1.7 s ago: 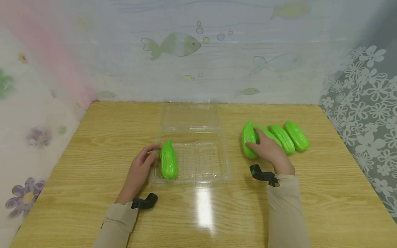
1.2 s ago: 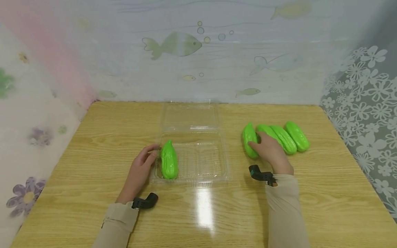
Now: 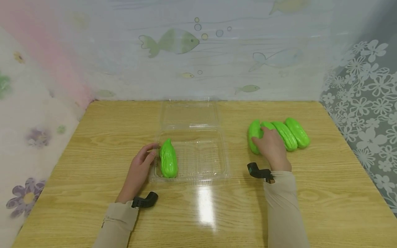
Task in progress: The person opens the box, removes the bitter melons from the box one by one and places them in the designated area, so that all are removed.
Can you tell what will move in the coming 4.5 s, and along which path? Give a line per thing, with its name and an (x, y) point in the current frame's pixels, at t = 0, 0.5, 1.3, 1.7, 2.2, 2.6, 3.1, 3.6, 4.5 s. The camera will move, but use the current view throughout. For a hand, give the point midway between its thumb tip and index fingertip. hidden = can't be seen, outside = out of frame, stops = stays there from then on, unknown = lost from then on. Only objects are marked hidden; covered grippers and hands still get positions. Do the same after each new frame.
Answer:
right hand: (256, 132) (257, 132) (252, 121) (240, 124) (219, 127) (205, 133) (187, 142) (177, 148) (169, 152)

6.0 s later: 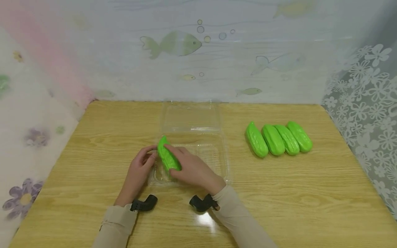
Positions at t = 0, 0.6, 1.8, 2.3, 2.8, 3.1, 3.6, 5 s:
green bitter melon: (169, 156) (173, 151) (206, 135) (218, 131) (228, 130) (232, 130) (235, 129) (239, 137)
right hand: (165, 157) (172, 152) (205, 134) (218, 130) (228, 127) (232, 126) (235, 124) (238, 131)

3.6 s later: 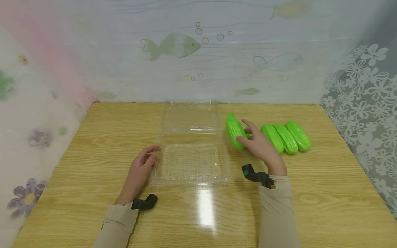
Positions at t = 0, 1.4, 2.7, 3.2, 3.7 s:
green bitter melon: (236, 132) (241, 141) stops
right hand: (237, 128) (239, 135) (238, 137) (243, 135) (243, 136)

